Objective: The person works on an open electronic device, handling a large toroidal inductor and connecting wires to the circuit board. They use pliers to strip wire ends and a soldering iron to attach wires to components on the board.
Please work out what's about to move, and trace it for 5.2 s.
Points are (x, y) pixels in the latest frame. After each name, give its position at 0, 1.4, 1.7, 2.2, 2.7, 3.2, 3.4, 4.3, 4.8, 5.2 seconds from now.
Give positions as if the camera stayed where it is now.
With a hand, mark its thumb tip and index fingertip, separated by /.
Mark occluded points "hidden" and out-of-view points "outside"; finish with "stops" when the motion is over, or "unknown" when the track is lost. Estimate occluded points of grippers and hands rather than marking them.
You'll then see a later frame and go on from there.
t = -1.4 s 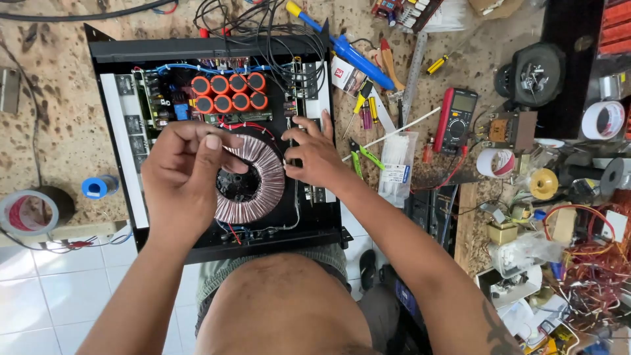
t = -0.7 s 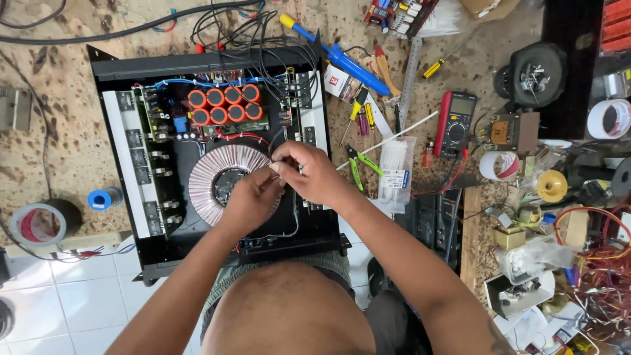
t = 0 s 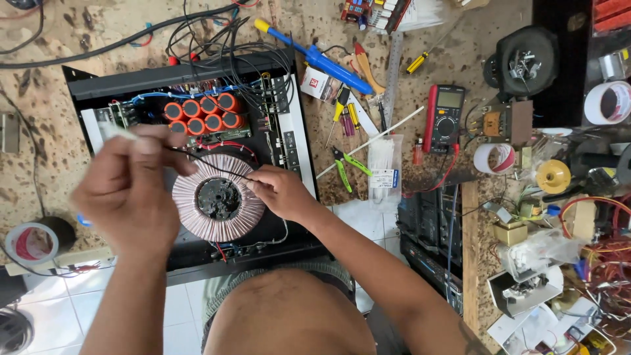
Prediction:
thin black wire: (209, 165) (230, 197) (217, 200) (185, 201) (206, 147) (214, 147) (214, 146) (210, 147) (152, 160) (146, 160)
left hand: (148, 137)/(166, 147) (224, 204)/(218, 200) (214, 207)/(206, 204) (194, 203)/(191, 208) (176, 161)/(184, 162) (183, 148)/(193, 155) (184, 150)/(193, 157) (185, 154)/(192, 156) (131, 171)/(131, 173) (105, 169)/(108, 176)
right hand: (251, 187)/(246, 176) (283, 189)/(275, 182) (238, 203)/(221, 191) (176, 198)/(184, 198) (243, 137)/(248, 148) (229, 141)/(239, 148) (232, 140)/(240, 141) (229, 144)/(231, 139) (247, 160)/(247, 147) (246, 188)/(271, 177)

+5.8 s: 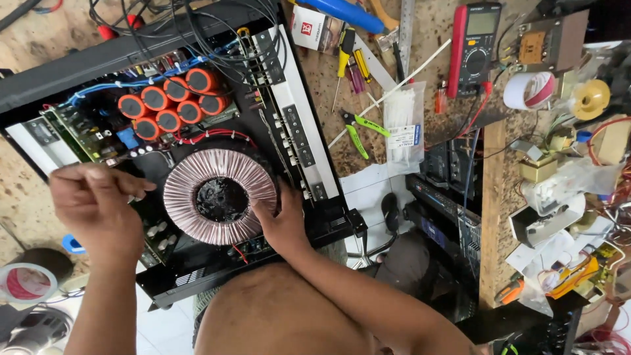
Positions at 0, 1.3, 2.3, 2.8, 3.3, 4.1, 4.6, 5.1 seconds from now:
thin black wire: (164, 177) (180, 156) (179, 155) (177, 154) (171, 157) (100, 223) (150, 238) (174, 234)
left hand: (92, 165)/(103, 174) (165, 167)/(173, 168) (167, 162)/(177, 168) (168, 160)/(175, 163) (161, 165)/(169, 162) (61, 238)/(58, 228) (140, 247)/(134, 242) (166, 241)/(161, 232)
right hand: (255, 204)/(278, 178) (281, 186)/(283, 177) (281, 194)/(284, 180) (269, 190)/(281, 174) (257, 190)/(279, 176) (288, 228)/(278, 227) (303, 232)/(290, 232) (315, 229)/(299, 227)

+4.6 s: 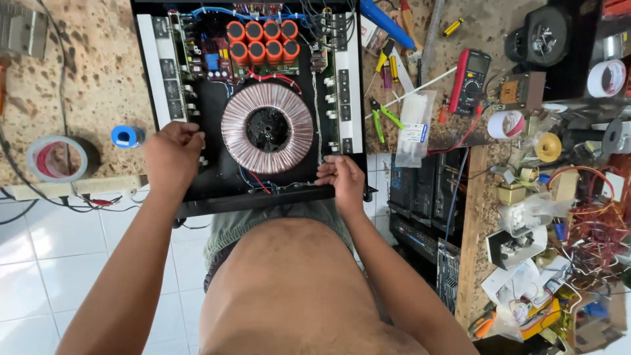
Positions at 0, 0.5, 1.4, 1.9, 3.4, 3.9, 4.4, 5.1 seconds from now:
thin black wire: (210, 133) (223, 145) hidden hidden (191, 82) (209, 70) (210, 90) (207, 91)
left hand: (200, 137)/(197, 132) (216, 146)/(213, 139) (224, 155)/(224, 158) (218, 152)/(220, 156) (162, 82)/(162, 87) (202, 51)/(201, 53) (209, 119)/(202, 110) (218, 109)/(213, 98)
right hand: (338, 158)/(325, 160) (346, 162)/(332, 159) (315, 144)/(313, 135) (270, 112)/(272, 90) (211, 93)/(219, 90) (211, 89)/(225, 97) (215, 93)/(219, 94) (200, 87)/(208, 86)

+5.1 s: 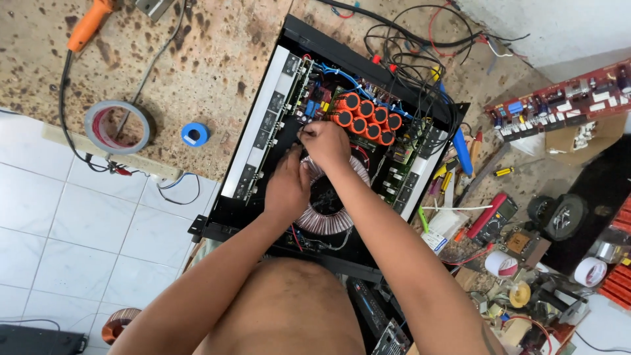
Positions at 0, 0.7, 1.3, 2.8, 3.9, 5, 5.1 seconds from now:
thin black wire: (300, 141) (304, 148) (301, 155) (301, 149) (309, 143) stops
left hand: (304, 165)/(300, 148) (309, 166)/(302, 151) (307, 167)/(290, 146) (310, 166)/(292, 137) (304, 146)/(303, 144) (298, 148)/(299, 150) (301, 145)/(300, 150)
right hand: (297, 136)/(300, 133) (318, 124)/(320, 108) (325, 110)/(320, 114) (330, 109)/(331, 117) (329, 107)/(335, 110) (312, 108)/(329, 114) (312, 109)/(326, 112)

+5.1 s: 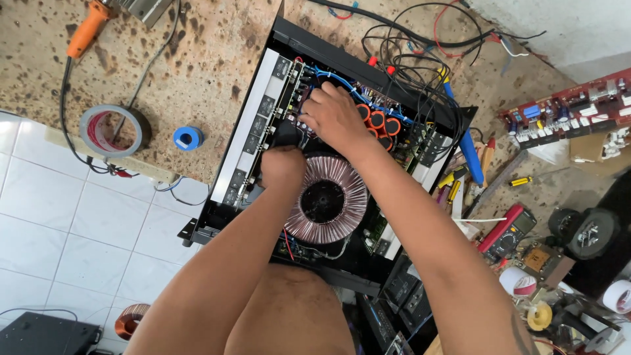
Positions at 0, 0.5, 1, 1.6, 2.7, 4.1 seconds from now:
thin black wire: (302, 146) (302, 146) (311, 138) (310, 132) (300, 199) (301, 219)
left hand: (294, 152)/(293, 156) (297, 149)/(294, 150) (300, 149)/(298, 153) (305, 144)/(303, 141) (295, 192)/(298, 185) (292, 195)/(305, 199)
right hand: (299, 115)/(315, 118) (306, 112)/(310, 115) (330, 137)/(324, 131) (319, 119)/(317, 112) (319, 236)/(318, 223) (348, 283)/(344, 265)

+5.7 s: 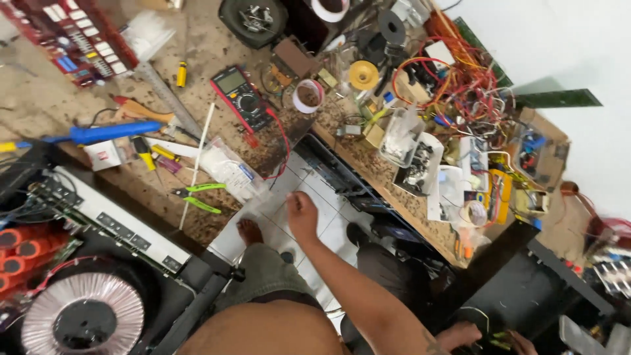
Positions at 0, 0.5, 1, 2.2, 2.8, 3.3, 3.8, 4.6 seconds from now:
small metal blade: hidden hidden (240, 69) (48, 316) (23, 339) (16, 347) (21, 352) hidden
right hand: (289, 196)/(287, 199) (257, 94)/(258, 91) (243, 72)/(241, 66) (48, 325)/(43, 307) (15, 340)/(9, 333) (13, 347)/(6, 341) outside/(19, 349) outside/(17, 344)

